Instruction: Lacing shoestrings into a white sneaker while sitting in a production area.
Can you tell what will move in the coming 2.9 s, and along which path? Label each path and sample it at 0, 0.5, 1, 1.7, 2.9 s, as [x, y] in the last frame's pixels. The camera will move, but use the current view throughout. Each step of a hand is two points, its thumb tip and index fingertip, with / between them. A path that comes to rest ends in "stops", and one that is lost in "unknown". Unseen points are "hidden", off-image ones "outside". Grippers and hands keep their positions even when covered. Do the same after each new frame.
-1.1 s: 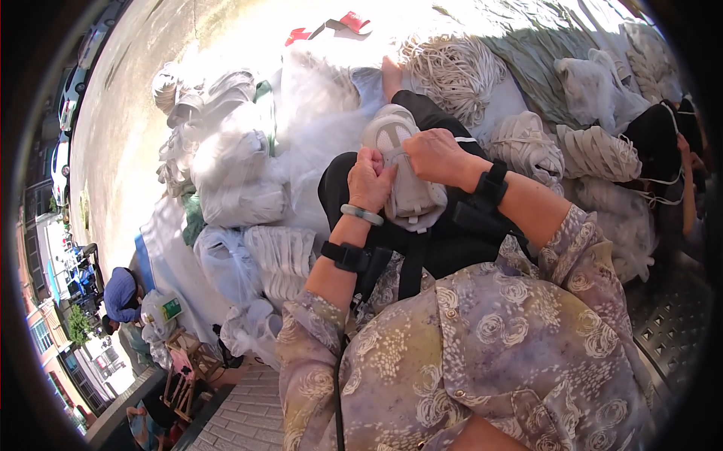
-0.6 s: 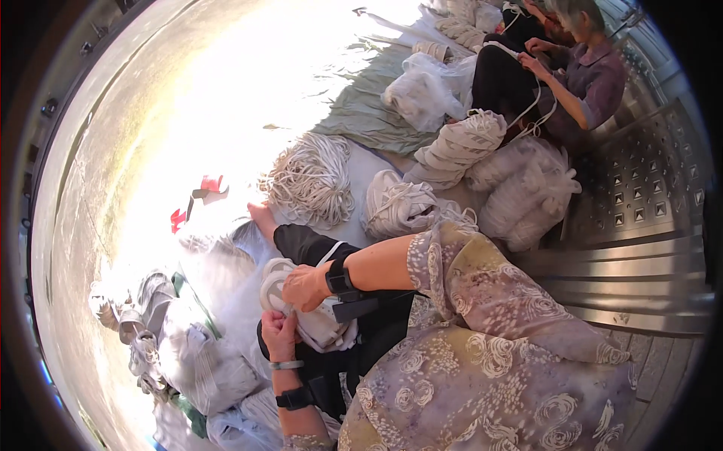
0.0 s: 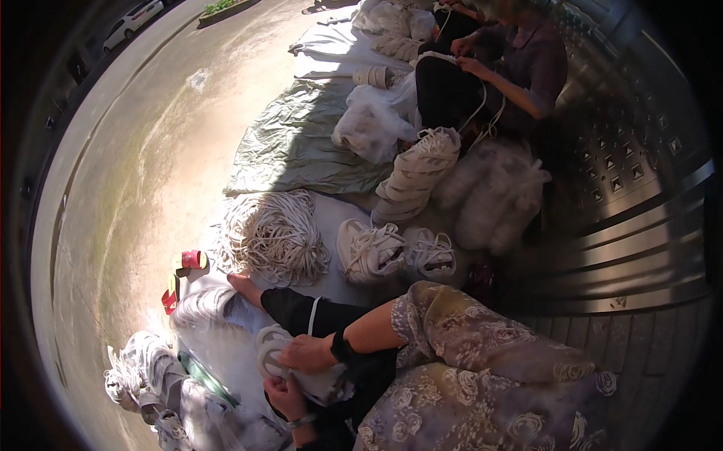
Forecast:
white shoelace: [313, 316] [311, 319] [310, 318] [306, 318] [294, 356]
left hand: [290, 375]/[280, 380] [292, 380]/[283, 374] [292, 380]/[285, 374] [288, 373]/[284, 375] [282, 400]/[273, 401]
right hand: [296, 366]/[294, 362] [288, 372]/[285, 364] [291, 377]/[285, 370] [288, 373]/[281, 368] [325, 326]/[313, 323]

